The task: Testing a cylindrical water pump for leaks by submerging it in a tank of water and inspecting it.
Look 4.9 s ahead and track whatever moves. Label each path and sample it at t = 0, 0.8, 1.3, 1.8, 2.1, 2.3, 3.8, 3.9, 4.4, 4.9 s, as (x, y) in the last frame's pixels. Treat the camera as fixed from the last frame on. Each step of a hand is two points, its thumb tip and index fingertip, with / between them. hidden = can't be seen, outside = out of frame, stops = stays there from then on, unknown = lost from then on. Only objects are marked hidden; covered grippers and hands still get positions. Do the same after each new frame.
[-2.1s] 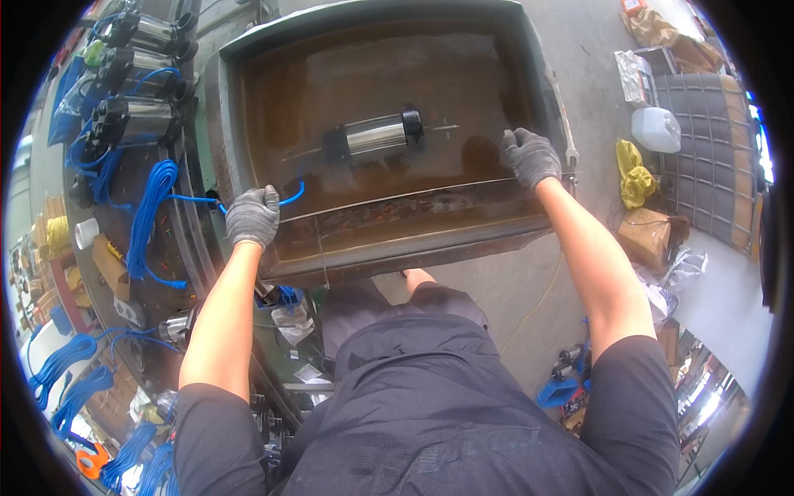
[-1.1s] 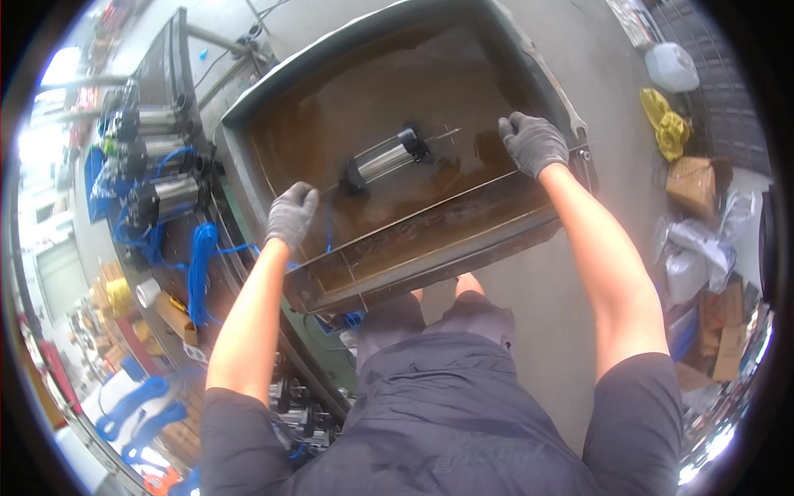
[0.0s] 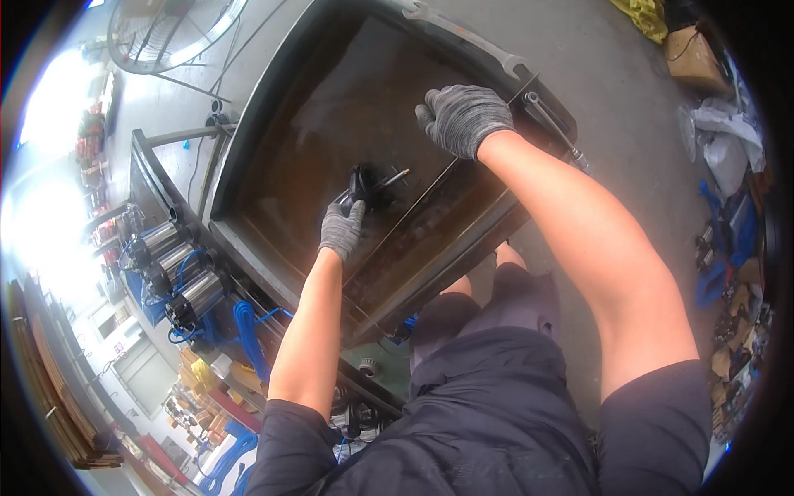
steel cylindrical water pump with black ends: (354, 196) (347, 204) (346, 206) (317, 233) (291, 291) (318, 309) (396, 288) (394, 289) (398, 283) (398, 282)
long metal T-handle tube: hidden hidden hidden hidden (269, 329) (287, 354) (360, 300) (361, 302) (365, 296) (363, 303)
short metal T-handle fitting with brass tip: (395, 177) (393, 189) (393, 194) (359, 212) (333, 264) (366, 280) hidden hidden hidden hidden
left hand: (360, 200)/(350, 206) (357, 215)/(343, 217) (357, 217)/(342, 216) (322, 253)/(312, 244) (301, 316)/(290, 288) (341, 328)/(332, 317) (341, 331)/(341, 323) (341, 333)/(341, 324) (337, 319)/(353, 321) (357, 339)/(340, 328)
right hand: (425, 107)/(441, 110) (426, 107)/(442, 112) (425, 106)/(442, 108) (420, 104)/(439, 106) (398, 132)/(416, 126) (382, 244)/(394, 227) (413, 284)/(411, 267) (412, 283)/(410, 272) (411, 271)/(410, 265) (413, 270)/(411, 266)

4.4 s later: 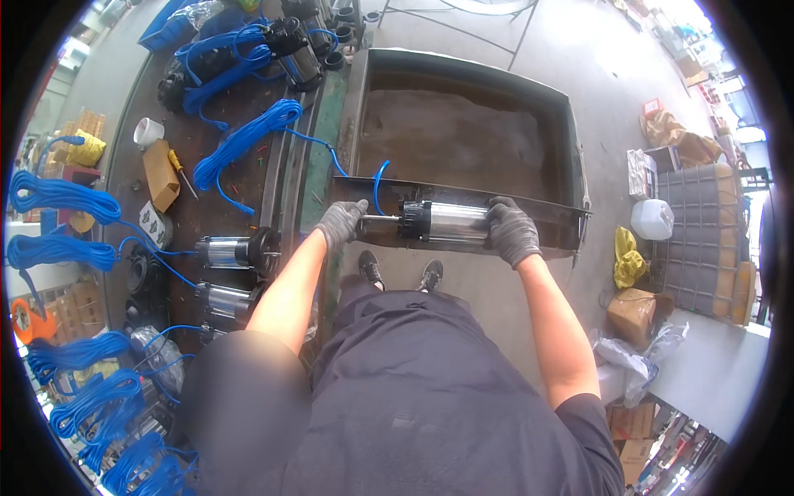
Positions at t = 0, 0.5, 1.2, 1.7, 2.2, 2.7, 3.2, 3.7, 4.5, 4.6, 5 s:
long metal T-handle tube: (377, 217) (381, 217) (379, 218) (380, 217) (379, 217) (375, 217) (341, 197) (354, 200) stops
left hand: (366, 203)/(366, 218) (366, 231)/(368, 209) (370, 211)/(368, 208) (369, 223)/(364, 210) (370, 218)/(370, 208) (353, 212)/(357, 215) (322, 195)/(327, 207) (335, 197)/(342, 215) (412, 244)/(408, 205) stops
right hand: (493, 219)/(489, 218) (496, 220)/(490, 218) (494, 218)/(490, 217) (499, 221)/(491, 219) (496, 220)/(490, 218) (495, 220)/(490, 218) (493, 222)/(488, 219) (490, 219)/(490, 215) (502, 236)/(511, 230) (500, 236)/(511, 235) (505, 229)/(506, 237)

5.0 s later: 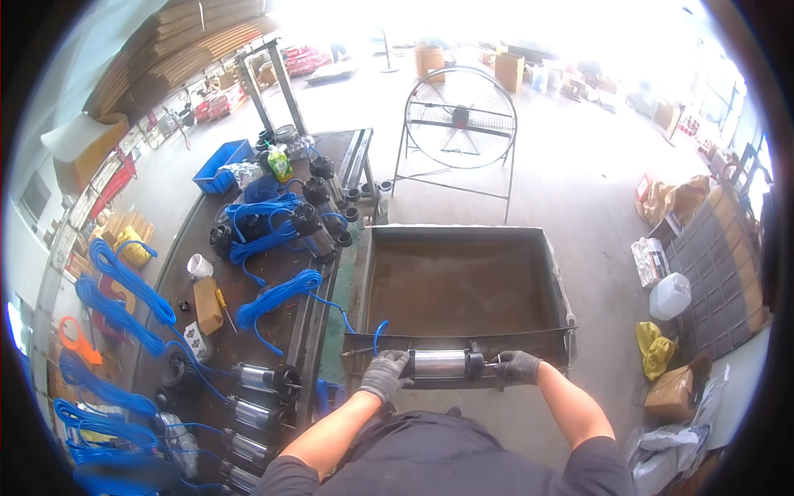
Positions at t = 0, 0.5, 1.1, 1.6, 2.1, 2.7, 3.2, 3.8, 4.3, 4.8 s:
steel cylindrical water pump with black ends: (440, 365) (441, 364) (442, 364) (442, 364) (439, 364) (433, 363) (437, 363) (469, 353) (497, 355) (497, 355)
bundled blue power cable: (279, 295) (279, 295) (279, 295) (279, 295) (279, 295) (279, 295) (279, 295) (291, 296) (302, 308) (301, 310)
short metal T-handle fitting with brass tip: (494, 365) (494, 364) (493, 363) (494, 366) (520, 357) (566, 349) hidden hidden hidden hidden
left hand: (409, 382)/(405, 353) (410, 382)/(404, 354) (410, 382)/(404, 354) (410, 382)/(404, 354) (411, 384)/(406, 352) (402, 385)/(401, 354) (372, 335)/(364, 328) (364, 327)/(383, 334) (432, 326)/(453, 330) (433, 329)/(450, 333)
right hand: (491, 363)/(495, 371) (489, 375)/(499, 376) (503, 362)/(495, 357) (490, 371)/(489, 372) (532, 359)/(530, 358) (566, 357)/(569, 354) (466, 357)/(474, 349) (508, 354)/(503, 345) (515, 360)/(523, 349) (517, 361)/(524, 348)

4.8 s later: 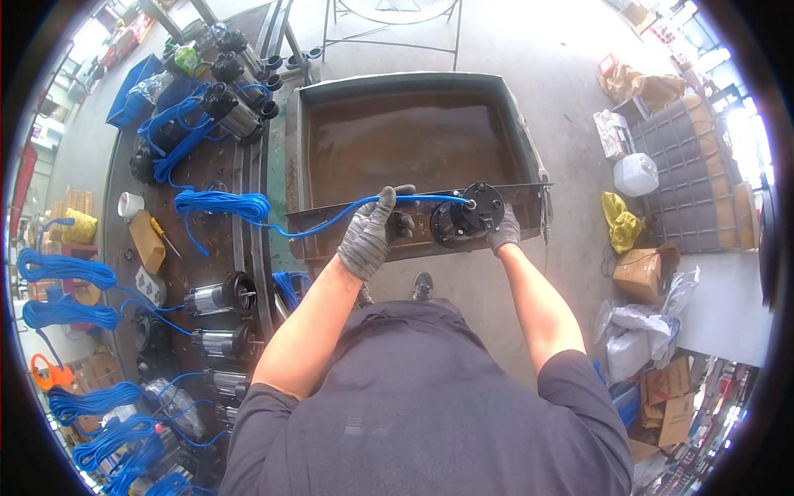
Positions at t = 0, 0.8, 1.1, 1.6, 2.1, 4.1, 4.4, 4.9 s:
steel cylindrical water pump with black ends: (468, 215) (392, 230) (396, 228) (407, 227) (399, 227) (211, 243) (203, 254) (218, 250)
bundled blue power cable: (221, 205) (215, 205) (209, 205) (213, 202) (70, 217) (90, 238) (99, 238) (86, 226)
left hand: (387, 188)/(409, 192) (293, 238)/(308, 246) (250, 211)/(256, 208) (238, 194)/(230, 201) (105, 230)/(95, 213) (101, 232)/(100, 243) (104, 230)/(99, 242) (103, 223)/(98, 233)
right hand: (488, 221)/(494, 206) (432, 211)/(431, 210) (437, 209)/(437, 206) (448, 212)/(444, 209) (443, 209)/(441, 208) (251, 219)/(260, 218) (220, 238)/(229, 236) (312, 162)/(327, 162)

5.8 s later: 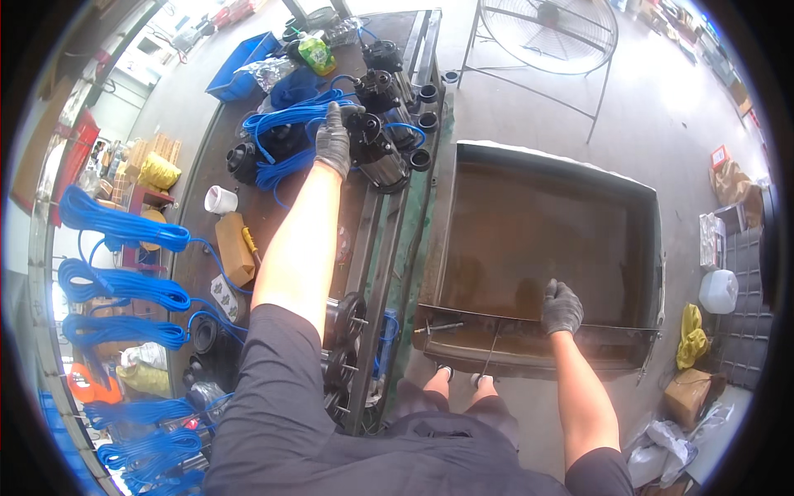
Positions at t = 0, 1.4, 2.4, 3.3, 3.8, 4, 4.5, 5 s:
steel cylindrical water pump with black ends: (378, 155) (511, 365) (516, 338) (503, 334) (497, 331) (498, 333) (505, 335) (509, 334)
bundled blue power cable: (285, 167) (316, 182) (308, 163) stops
left hand: (335, 104)/(356, 113) (432, 345)/(450, 365) (470, 354)/(455, 338) (486, 360)/(459, 336) (476, 356)/(453, 333) (480, 357)/(454, 331) (488, 360)/(467, 328) (493, 362)/(450, 328)
right hand: (553, 281)/(554, 295) (569, 368)/(563, 350) (623, 358)/(629, 356) (584, 364)/(581, 359) (578, 355)/(575, 351) (578, 350)/(575, 349) (585, 363)/(573, 363) (591, 340)/(576, 342)

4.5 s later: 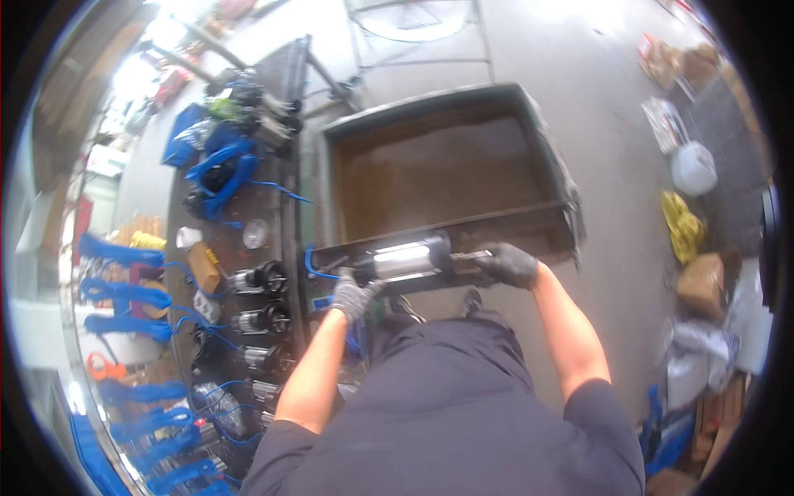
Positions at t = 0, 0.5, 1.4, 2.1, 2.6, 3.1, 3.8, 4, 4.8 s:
right hand: (475, 256)/(474, 264) (483, 236)/(473, 245) (476, 243)/(478, 259) (479, 253)/(473, 244) (469, 242)/(465, 240) (466, 245)/(476, 268) (472, 243)/(476, 250) (476, 240)/(477, 256) (473, 266)/(471, 250)

